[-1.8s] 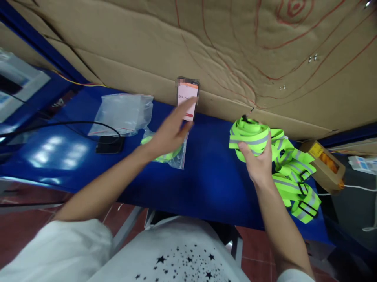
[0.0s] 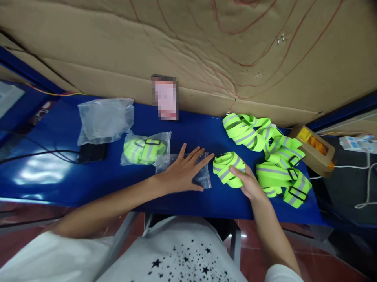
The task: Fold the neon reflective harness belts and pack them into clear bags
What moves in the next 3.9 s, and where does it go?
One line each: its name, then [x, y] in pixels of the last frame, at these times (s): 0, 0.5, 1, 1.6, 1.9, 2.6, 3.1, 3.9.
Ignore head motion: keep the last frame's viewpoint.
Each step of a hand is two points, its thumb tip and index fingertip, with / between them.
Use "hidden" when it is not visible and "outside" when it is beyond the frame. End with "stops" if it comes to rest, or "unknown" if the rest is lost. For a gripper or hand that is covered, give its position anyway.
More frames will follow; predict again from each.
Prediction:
rolled neon reflective harness belt: [229, 168] [230, 170] [225, 172] [219, 175] [218, 174] [209, 176] [203, 173] [189, 181]
clear zip bag: [183, 170] [185, 173] [183, 174] [184, 189] [182, 183] [182, 184] [187, 181] [184, 180]
left hand: [203, 187]/[214, 155] [210, 190]/[217, 158] [212, 191]/[220, 159] [214, 190]/[220, 155] [215, 190]/[223, 158] [218, 187]/[217, 152] [216, 171]/[213, 151] [198, 161]/[205, 154]

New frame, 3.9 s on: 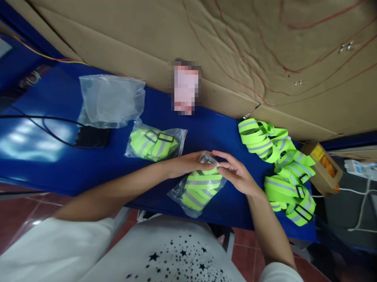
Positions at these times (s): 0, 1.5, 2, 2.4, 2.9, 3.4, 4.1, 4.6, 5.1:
rolled neon reflective harness belt: [201, 187] [203, 177] [203, 178] [203, 179] [204, 182] [205, 186] [205, 189] [205, 193] [204, 195]
clear zip bag: [198, 186] [203, 174] [203, 175] [203, 176] [202, 179] [203, 183] [203, 187] [203, 190] [204, 191]
left hand: [215, 168]/[219, 159] [208, 149]/[214, 155] [208, 148]/[214, 152] [210, 150]/[215, 154] [210, 154]/[216, 158] [215, 165]/[219, 158] [216, 177]/[221, 157] [217, 182]/[223, 159] [215, 172]/[218, 162]
right hand: [219, 169]/[214, 152] [230, 161]/[231, 164] [229, 161]/[230, 164] [226, 162]/[228, 164] [223, 165]/[225, 166] [222, 165]/[223, 167] [217, 167]/[219, 169] [216, 169]/[217, 172] [217, 172]/[216, 171]

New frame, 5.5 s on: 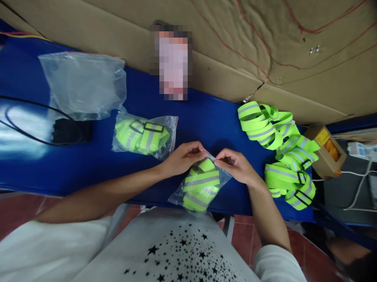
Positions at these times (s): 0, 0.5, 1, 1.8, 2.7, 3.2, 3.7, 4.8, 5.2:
rolled neon reflective harness belt: [201, 186] [200, 188] [202, 188] [174, 173] [214, 175] [203, 146] [212, 134] [201, 125] [201, 125]
clear zip bag: [200, 183] [199, 185] [200, 187] [177, 177] [219, 180] [207, 150] [216, 138] [201, 125] [201, 125]
neon harness belt packed in a clear bag: [144, 135] [144, 135] [144, 135] [144, 135] [226, 127] [232, 117] stops
neon reflective harness belt with black buckle: [265, 125] [265, 125] [265, 125] [265, 125] [265, 125] [265, 125] [264, 125] [227, 162] [217, 161]
left hand: [210, 154]/[205, 159] [211, 159]/[209, 160] [210, 154]/[211, 155] [152, 175]/[154, 155] [219, 137]/[229, 121] [198, 163]/[212, 149] [206, 147]/[220, 137] [201, 155]/[225, 164] [213, 185]/[221, 170]
right hand: [215, 162]/[216, 164] [211, 161]/[212, 163] [215, 157]/[216, 161] [200, 173]/[202, 168] [237, 184]/[235, 177] [225, 165]/[222, 156] [251, 131]/[263, 115] [221, 188]/[239, 178] [194, 191]/[195, 176]

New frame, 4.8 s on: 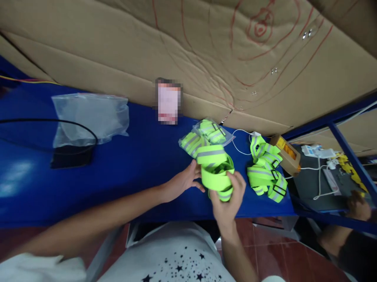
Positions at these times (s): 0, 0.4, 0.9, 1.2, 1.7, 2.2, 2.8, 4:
neon reflective harness belt with black buckle: [216, 168] [207, 169] [205, 168] [201, 165] [198, 169] [195, 168] [210, 173] [211, 169]
left hand: [195, 160]/[214, 167] [206, 184]/[211, 173] [203, 176]/[207, 166] [200, 166]/[203, 160] [202, 159]/[208, 161] [197, 150]/[205, 154] [204, 175]/[193, 183] [209, 191]/[211, 184]
right hand: [213, 187]/[225, 175] [190, 198]/[191, 183] [222, 179]/[227, 169] [204, 186]/[209, 172] [174, 219]/[171, 210] [192, 212]/[192, 205] [230, 205]/[225, 211] [235, 191]/[234, 187]

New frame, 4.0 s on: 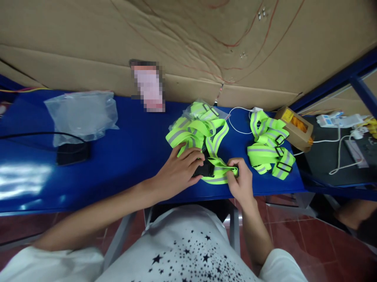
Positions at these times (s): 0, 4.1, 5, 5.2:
neon reflective harness belt with black buckle: [205, 153] [193, 174] [194, 163] [195, 162]
left hand: [201, 173]/[202, 167] [37, 138]/[31, 135] [187, 135]/[186, 126] [187, 137]/[187, 127]
right hand: [231, 171]/[229, 167] [329, 165]/[333, 156] [210, 139]/[202, 120] [210, 139]/[204, 120]

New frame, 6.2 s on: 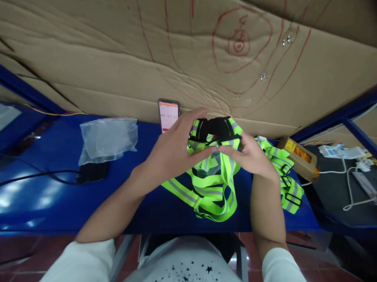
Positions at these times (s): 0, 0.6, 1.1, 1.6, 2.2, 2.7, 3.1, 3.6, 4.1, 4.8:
neon reflective harness belt with black buckle: [211, 166] [208, 162] [210, 161] [208, 163] [204, 168] [208, 165] [205, 171] [202, 175] [212, 165] [205, 170]
left hand: [211, 148]/[209, 113] [220, 146]/[217, 134] [226, 156]/[223, 135] [223, 144]/[223, 132] [222, 157]/[225, 142] [224, 169]/[224, 157] [225, 170]/[227, 167] [219, 165]/[219, 159] [226, 171]/[230, 173] [220, 166]/[222, 168]
right hand: [217, 150]/[213, 133] [223, 132]/[219, 137] [222, 137]/[214, 135] [217, 139]/[208, 131] [211, 154]/[209, 129] [218, 134]/[224, 143] [215, 137]/[210, 134] [205, 156]/[202, 139] [227, 129]/[224, 127] [201, 158]/[200, 136]

